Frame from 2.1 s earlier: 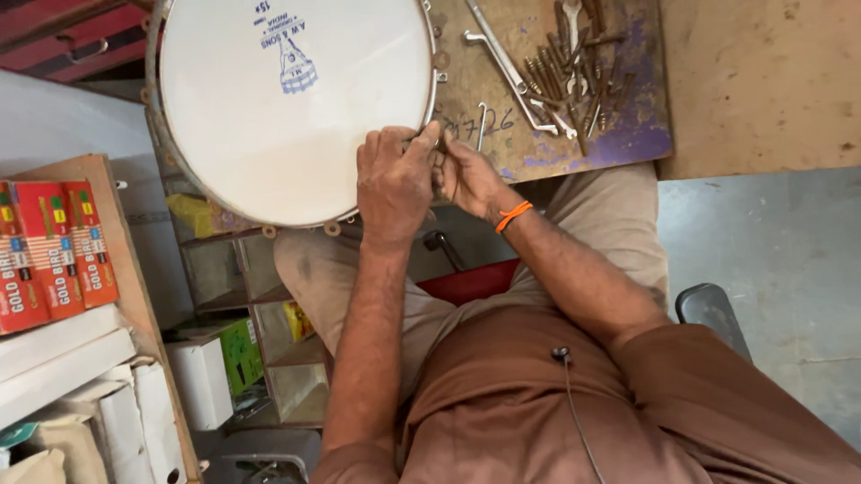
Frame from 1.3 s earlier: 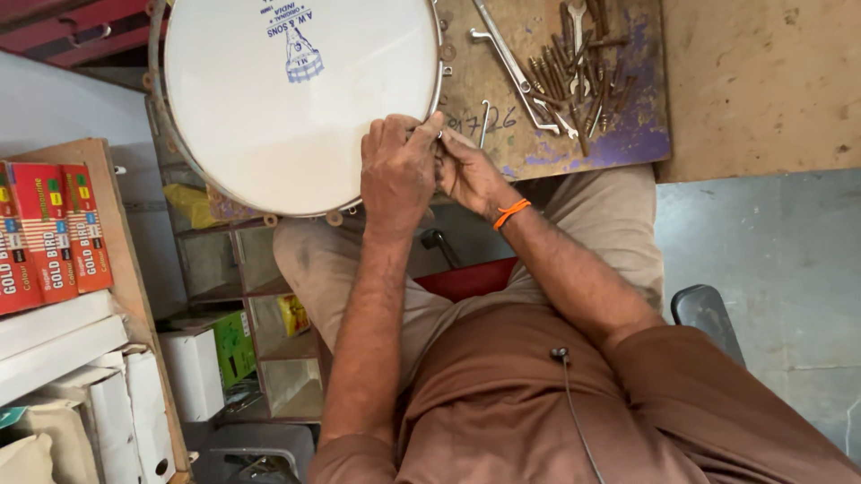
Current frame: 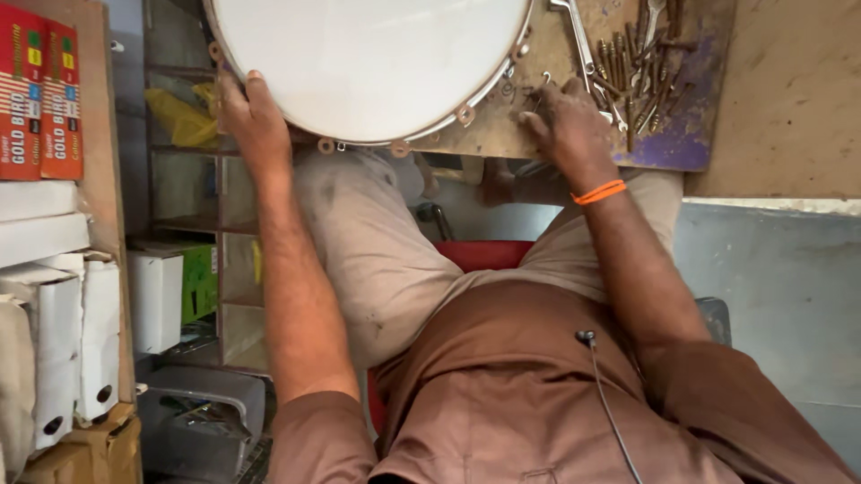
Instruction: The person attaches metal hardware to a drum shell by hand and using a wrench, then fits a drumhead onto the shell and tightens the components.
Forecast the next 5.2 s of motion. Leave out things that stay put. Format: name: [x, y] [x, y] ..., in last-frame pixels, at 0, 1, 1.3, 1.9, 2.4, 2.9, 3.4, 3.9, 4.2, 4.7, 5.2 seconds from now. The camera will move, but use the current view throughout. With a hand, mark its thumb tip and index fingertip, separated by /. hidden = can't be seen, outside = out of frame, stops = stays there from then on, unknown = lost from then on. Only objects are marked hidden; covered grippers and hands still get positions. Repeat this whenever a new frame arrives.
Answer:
metal bowl drum with white drumhead: [369, 40] [380, 72] [396, 75] [416, 86] [424, 83] [399, 80] [402, 90] [392, 94] stops
silver hooked tension rod: [545, 85] [548, 80] [569, 65] [624, 55] [571, 68] [556, 75] [571, 67] [539, 100] [529, 103] [486, 95] [478, 104]
left hand: [250, 75]/[229, 57] [273, 110]/[292, 127] [355, 132]/[372, 136] [312, 163]/[300, 137] [413, 166]/[408, 146] [388, 167]/[385, 153] [359, 160]/[360, 147] [437, 133]/[434, 92] [442, 122]/[444, 101] [441, 123]/[441, 114] [440, 117]/[439, 111]
right hand: [528, 117]/[542, 93] [541, 88]/[549, 86] [557, 78]/[564, 76] [617, 67]/[625, 68] [561, 77]/[568, 78] [559, 83]/[557, 80] [565, 74]/[574, 78] [532, 108]/[547, 107] [523, 109]/[530, 99] [483, 97]/[495, 94] [472, 113]/[472, 99]

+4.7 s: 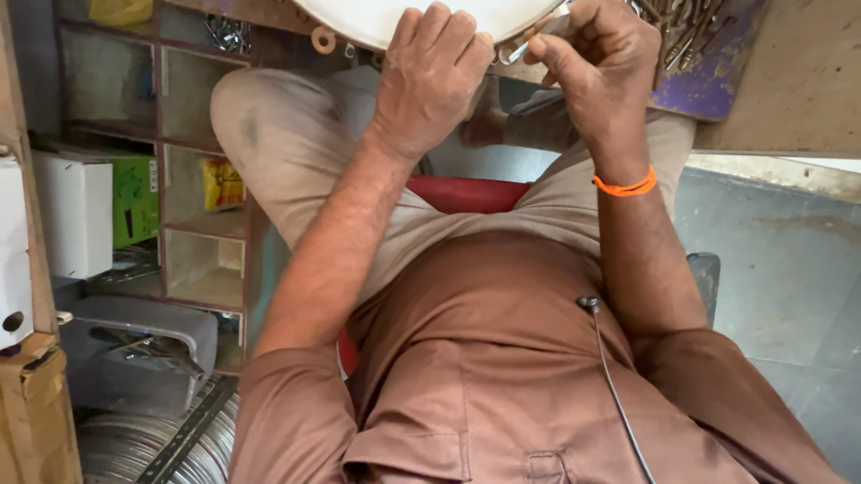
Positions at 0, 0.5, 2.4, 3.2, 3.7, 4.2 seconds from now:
metal bowl drum with white drumhead: [424, 11] [418, 16] [393, 36] outside outside outside
silver hooked tension rod: [535, 34] [523, 42] [506, 46] [520, 34] [541, 31] [525, 44]
left hand: [476, 58]/[481, 47] [477, 50]/[480, 42] [496, 62]/[516, 35] [520, 61]/[543, 33] [543, 54]/[527, 51] [480, 71]/[518, 16]
right hand: [533, 35]/[549, 34] [515, 53]/[520, 35] [512, 61]/[526, 41] [517, 57]/[504, 70] [521, 54]/[501, 74] [524, 58]/[501, 74]

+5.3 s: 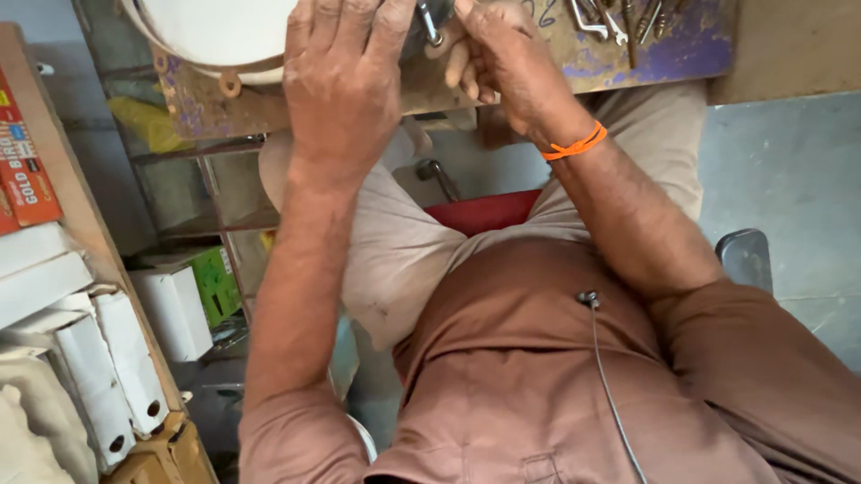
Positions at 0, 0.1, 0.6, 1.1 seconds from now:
metal bowl drum with white drumhead: [269, 24] [266, 20] [285, 8] [284, 1]
silver hooked tension rod: [426, 20] [427, 17] [436, 7] outside
left hand: [382, 40]/outside [370, 64]/outside [387, 98]/outside [378, 76]/outside
right hand: outside/[446, 50] outside/[448, 48] outside/[461, 36] outside/[455, 18]

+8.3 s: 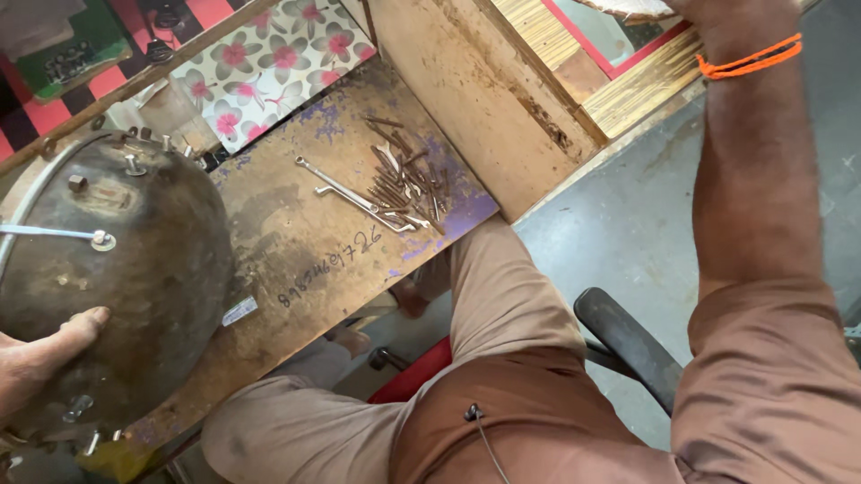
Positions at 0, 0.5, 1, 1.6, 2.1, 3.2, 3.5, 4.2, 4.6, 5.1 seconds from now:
metal bowl drum with white drumhead: [108, 282] [102, 288] [113, 308] [139, 304] [149, 311] [158, 312] [162, 315] [133, 309] [127, 309] [126, 318]
silver hooked tension rod: [51, 231] [46, 231] [64, 246] hidden hidden hidden [213, 239] [182, 244] [191, 246] [208, 248]
small silver nut: hidden hidden hidden [235, 242] [208, 234] [219, 236] [229, 235] [222, 247] [229, 248] [245, 250]
left hand: [111, 328]/outside [110, 330]/outside [111, 326]/outside [167, 300]/[84, 269] [194, 295]/[117, 278] [209, 293]/[146, 280] [209, 297]/[146, 273] [219, 303]/[110, 238] [222, 312]/[114, 237] [231, 319]/[133, 239]
right hand: [635, 27]/[636, 15] [631, 11]/outside outside [243, 238]/[235, 230] [220, 236]/[214, 229] [229, 233]/[227, 236] [231, 240]/[230, 234] [226, 259]/[226, 242] [236, 251]/[235, 247] [251, 256]/[251, 248]

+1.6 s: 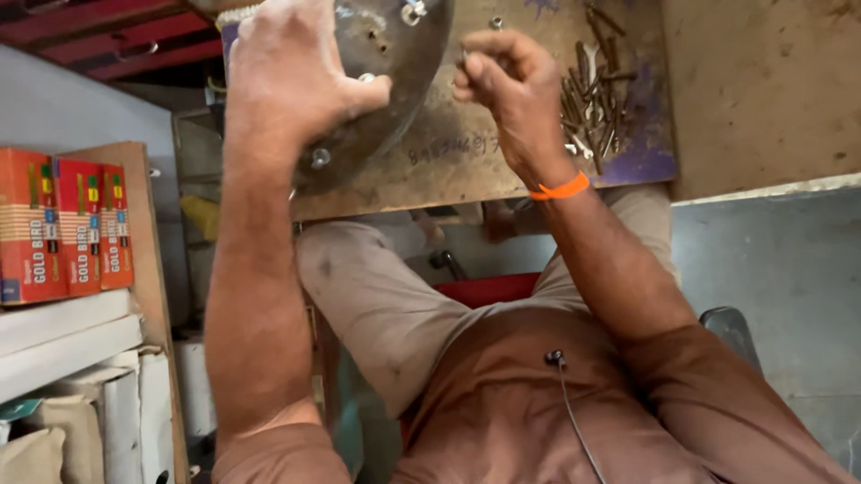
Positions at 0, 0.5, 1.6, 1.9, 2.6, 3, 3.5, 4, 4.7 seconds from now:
metal bowl drum with white drumhead: [357, 67] [357, 81] [363, 87] [367, 92] [353, 69] [350, 65] [343, 74] [345, 75] [351, 79]
silver hooked tension rod: hidden hidden hidden [445, 41] [421, 26] [426, 35] [432, 49] stops
small silver nut: [464, 56] [445, 32] [449, 41] [452, 48] [446, 55] [446, 61] [448, 75] stops
left hand: [380, 78]/outside [400, 90]/[350, 27] [411, 96]/[370, 46] [412, 100]/[378, 38] [416, 112]/outside [417, 122]/outside [419, 135]/outside [423, 137]/outside [420, 140]/outside
right hand: [476, 56]/[472, 43] [456, 41]/[451, 30] [461, 44]/[453, 47] [452, 55]/[454, 47] [441, 72]/[453, 52] [452, 69]/[450, 64] [452, 84]/[454, 76] [449, 90]/[463, 81] [446, 97]/[465, 82]

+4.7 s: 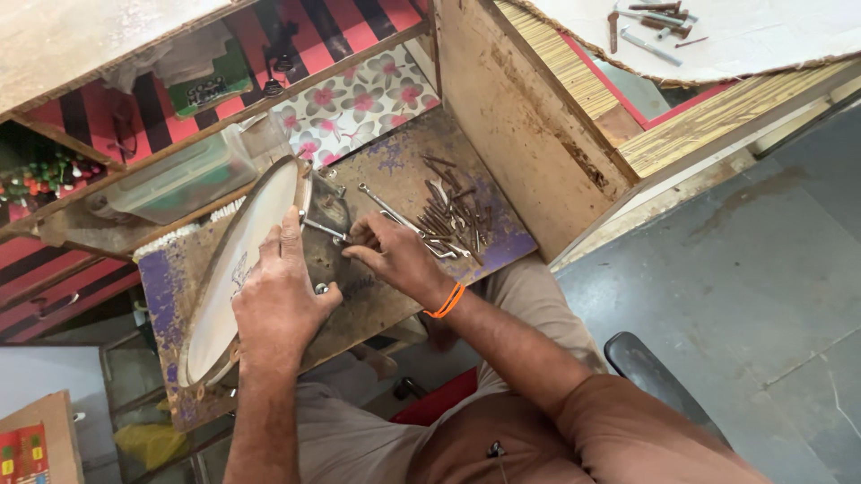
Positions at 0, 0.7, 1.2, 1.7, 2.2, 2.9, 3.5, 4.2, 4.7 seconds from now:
metal bowl drum with white drumhead: [266, 269] [267, 269] [266, 273] [270, 265] [262, 275] [255, 287] [266, 294] [293, 281] [271, 308]
silver hooked tension rod: [324, 229] [328, 230] [328, 229] [344, 224] [353, 237] [357, 250] [381, 280] [386, 284] [359, 290]
small silver nut: [346, 239] [349, 241] [348, 240] [356, 239] [364, 250] [364, 261] hidden hidden hidden
left hand: [337, 290]/[287, 205] [338, 293]/[293, 209] [340, 293]/[296, 209] [338, 287]/[299, 207] [335, 295]/[308, 215] [332, 301]/[314, 236] [341, 328]/[311, 303] [348, 329]/[341, 305] [208, 432]/[190, 422]
right hand: [347, 251]/[358, 236] [350, 254]/[363, 239] [352, 250]/[362, 237] [356, 247]/[364, 233] [364, 253]/[368, 249] [360, 266]/[375, 258] [377, 295]/[381, 280] [375, 303]/[371, 276] [406, 246]/[400, 240]

